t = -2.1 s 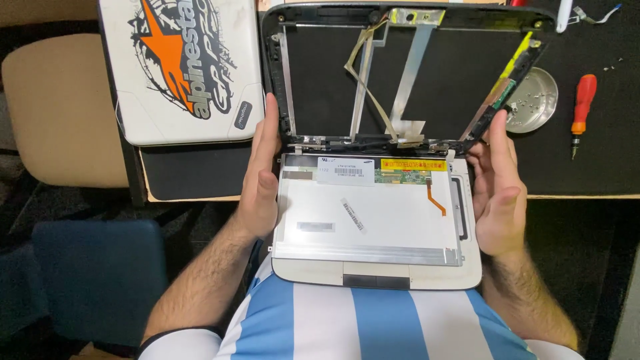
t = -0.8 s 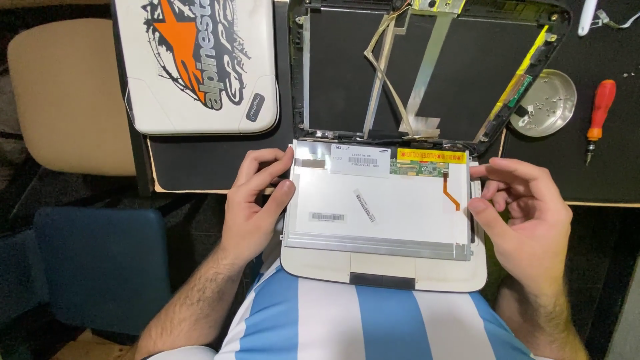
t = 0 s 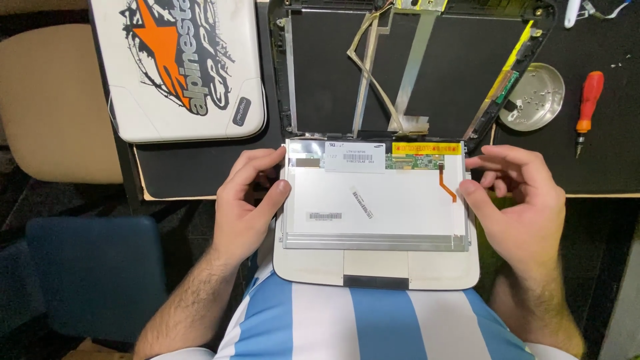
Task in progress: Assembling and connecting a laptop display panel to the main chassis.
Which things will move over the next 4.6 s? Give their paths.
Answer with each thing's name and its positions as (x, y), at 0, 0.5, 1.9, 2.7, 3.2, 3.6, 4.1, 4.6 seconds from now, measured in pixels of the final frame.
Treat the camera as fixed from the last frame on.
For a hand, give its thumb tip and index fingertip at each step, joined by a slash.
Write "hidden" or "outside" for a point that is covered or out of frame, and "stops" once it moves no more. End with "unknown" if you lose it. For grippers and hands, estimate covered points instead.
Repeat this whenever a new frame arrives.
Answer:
gray display cable with connector: (368, 76) (365, 76) (369, 77) (365, 75) (366, 75) (367, 78) (378, 81) (379, 84)
left hand: (284, 181)/(284, 153) (287, 178)/(279, 138) (293, 178)/(288, 147) (294, 173)/(287, 142) (296, 168)/(290, 141) (298, 166)/(291, 138) (369, 209)/(367, 175) (381, 243)/(387, 181)
right hand: (466, 179)/(486, 152) (419, 120)/(417, 124) (421, 138)/(430, 144) (415, 139)/(425, 144) (414, 139)/(426, 144) (416, 144)/(413, 144) (407, 160)/(413, 160) (411, 160)/(409, 156)

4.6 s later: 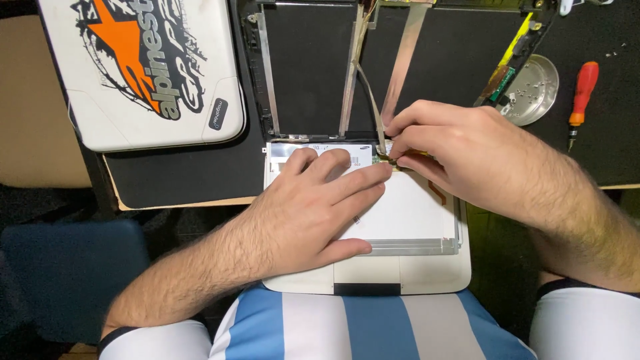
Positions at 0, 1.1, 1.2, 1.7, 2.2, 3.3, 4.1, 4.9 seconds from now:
gray display cable with connector: (364, 82) (360, 80) (356, 81) (345, 82) (347, 84) (345, 83) (344, 82) (340, 83)
left hand: (371, 250)/(376, 184) (370, 247)/(377, 186) (371, 245)/(375, 185) (366, 172)/(345, 148) (367, 154)/(351, 132) (370, 162)/(366, 118) (376, 161)/(368, 116) (376, 168)/(366, 127)
right hand: (400, 161)/(398, 156) (390, 156)/(394, 154) (391, 153)/(396, 151) (384, 155)/(386, 136) (388, 148)/(383, 130) (381, 151)/(382, 123) (384, 149)/(380, 120) (389, 170)/(397, 156)

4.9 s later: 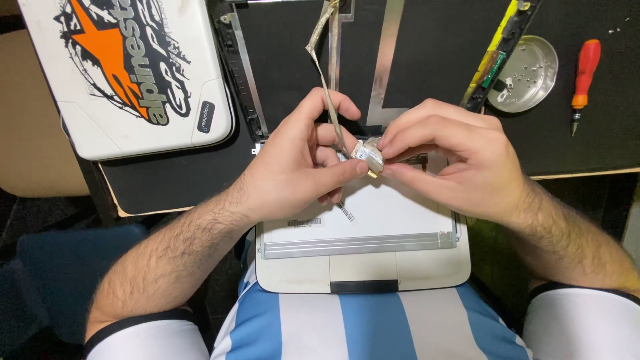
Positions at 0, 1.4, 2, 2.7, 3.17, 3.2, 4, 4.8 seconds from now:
gray display cable with connector: (323, 80) (352, 84) (362, 84) (363, 82) (362, 83) (362, 83) (362, 82) (362, 78)
left hand: (365, 165)/(353, 124) (373, 214)/(369, 176) (384, 247)/(378, 169) (386, 247)/(379, 163) stops
right hand: (378, 167)/(385, 153) (391, 141)/(372, 118) (398, 145)/(375, 121) (397, 150)/(374, 126) (396, 150)/(372, 129) (397, 149)/(372, 130) (400, 146)/(377, 125) (398, 148)/(369, 133)

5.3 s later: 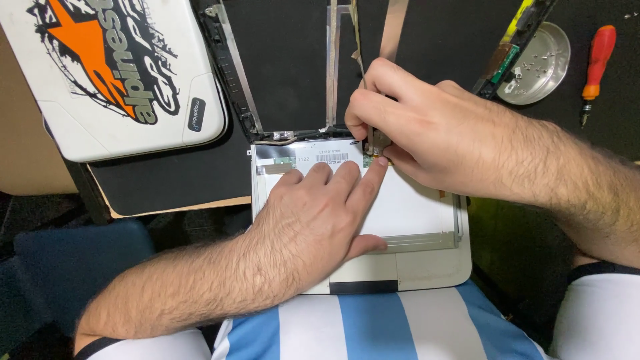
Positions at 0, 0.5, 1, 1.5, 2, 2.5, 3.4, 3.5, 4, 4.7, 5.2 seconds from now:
LCD display panel: (354, 195) (354, 197) (354, 197) (357, 198) (353, 200) (356, 203) (354, 180) stops
gray display cable with connector: (361, 68) (361, 68) (360, 69) (357, 73) (356, 70) (339, 74) (336, 68) stops
left hand: (384, 245)/(377, 158) (383, 264)/(379, 166) (385, 263)/(375, 160) (330, 252)/(305, 203) (338, 267)/(313, 222) (336, 259)/(313, 235) (373, 239)/(390, 180) (373, 235)/(385, 177) (385, 237)/(392, 168) (383, 231)/(390, 168) (382, 231)/(392, 167)
right hand: (397, 144)/(365, 130) (395, 143)/(365, 131) (389, 144)/(361, 128) (398, 148)/(372, 127) (394, 152)/(367, 138) (384, 160)/(369, 131) (417, 118)/(373, 97) (409, 116)/(376, 97) (409, 118)/(381, 100) (409, 118)/(385, 108) (406, 118)/(393, 109)

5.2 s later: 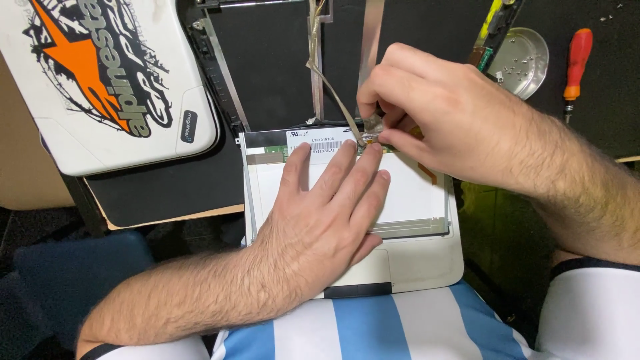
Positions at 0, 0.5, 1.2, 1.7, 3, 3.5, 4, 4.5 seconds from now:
right hand: (391, 125)/(377, 117) (398, 124)/(373, 117) (391, 131)/(370, 117) (385, 150)/(359, 124) (394, 132)/(366, 116) (390, 127)/(374, 117) (399, 123)/(374, 118) (402, 125)/(372, 120)

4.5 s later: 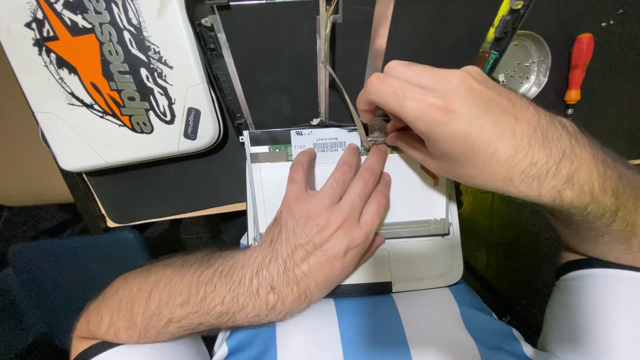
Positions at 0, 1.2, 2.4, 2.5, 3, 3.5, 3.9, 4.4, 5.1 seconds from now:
LCD display panel: (348, 183) (348, 182) (348, 182) (348, 184) (352, 190) (350, 188) (351, 197) (362, 107) (383, 65)
gray display cable with connector: (336, 80) (335, 78) (336, 81) (333, 86) (318, 102) (203, 55) stops
left hand: (378, 231)/(381, 174) (377, 226)/(381, 178) (374, 223)/(381, 178) (379, 233)/(382, 179) (351, 220)/(338, 195) (253, 193)/(262, 192) (243, 201)/(254, 190) (232, 132)/(224, 117) (246, 144)/(221, 94)
right hand: (407, 125)/(377, 119) (391, 135)/(365, 123) (390, 133)/(368, 125) (389, 137)/(372, 124) (397, 153)/(388, 142) (473, 135)/(435, 141) (447, 173)/(439, 168) (463, 118)/(471, 104) (472, 99)/(485, 93)

